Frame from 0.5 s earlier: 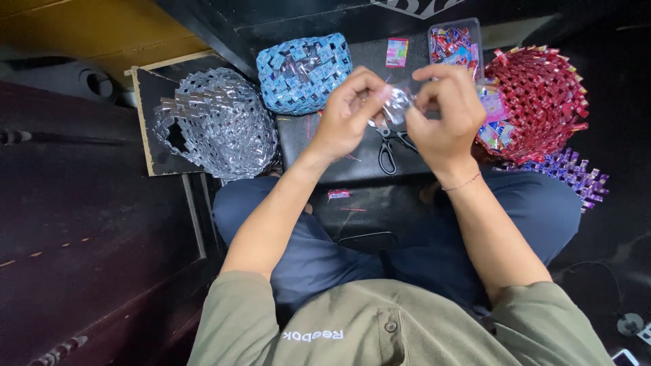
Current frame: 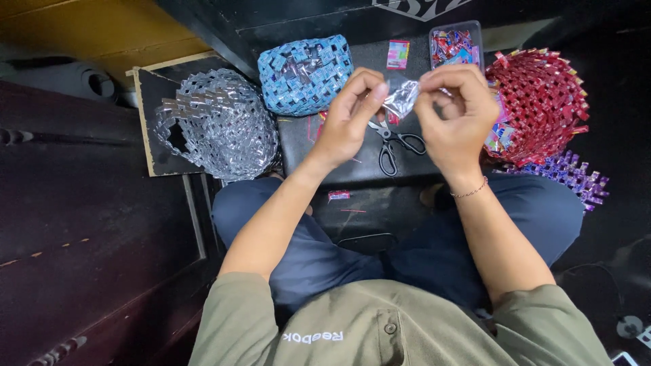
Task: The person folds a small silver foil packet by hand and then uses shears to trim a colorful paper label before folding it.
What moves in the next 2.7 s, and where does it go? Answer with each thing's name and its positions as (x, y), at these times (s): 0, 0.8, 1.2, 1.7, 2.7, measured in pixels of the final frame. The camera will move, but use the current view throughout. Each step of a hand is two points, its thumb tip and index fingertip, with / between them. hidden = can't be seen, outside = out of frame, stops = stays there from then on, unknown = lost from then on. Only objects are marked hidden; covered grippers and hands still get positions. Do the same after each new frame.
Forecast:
small silver foil packet: (402, 98) (394, 96) (401, 104) (392, 88) (395, 89)
left hand: (382, 92)/(387, 101) (375, 90)/(381, 100) (389, 101)/(389, 108) (395, 99)/(389, 88) (389, 107)/(385, 112)
right hand: (421, 94)/(428, 88) (415, 90)/(424, 75) (415, 101)/(416, 85) (394, 97)/(401, 97) (412, 96)/(409, 92)

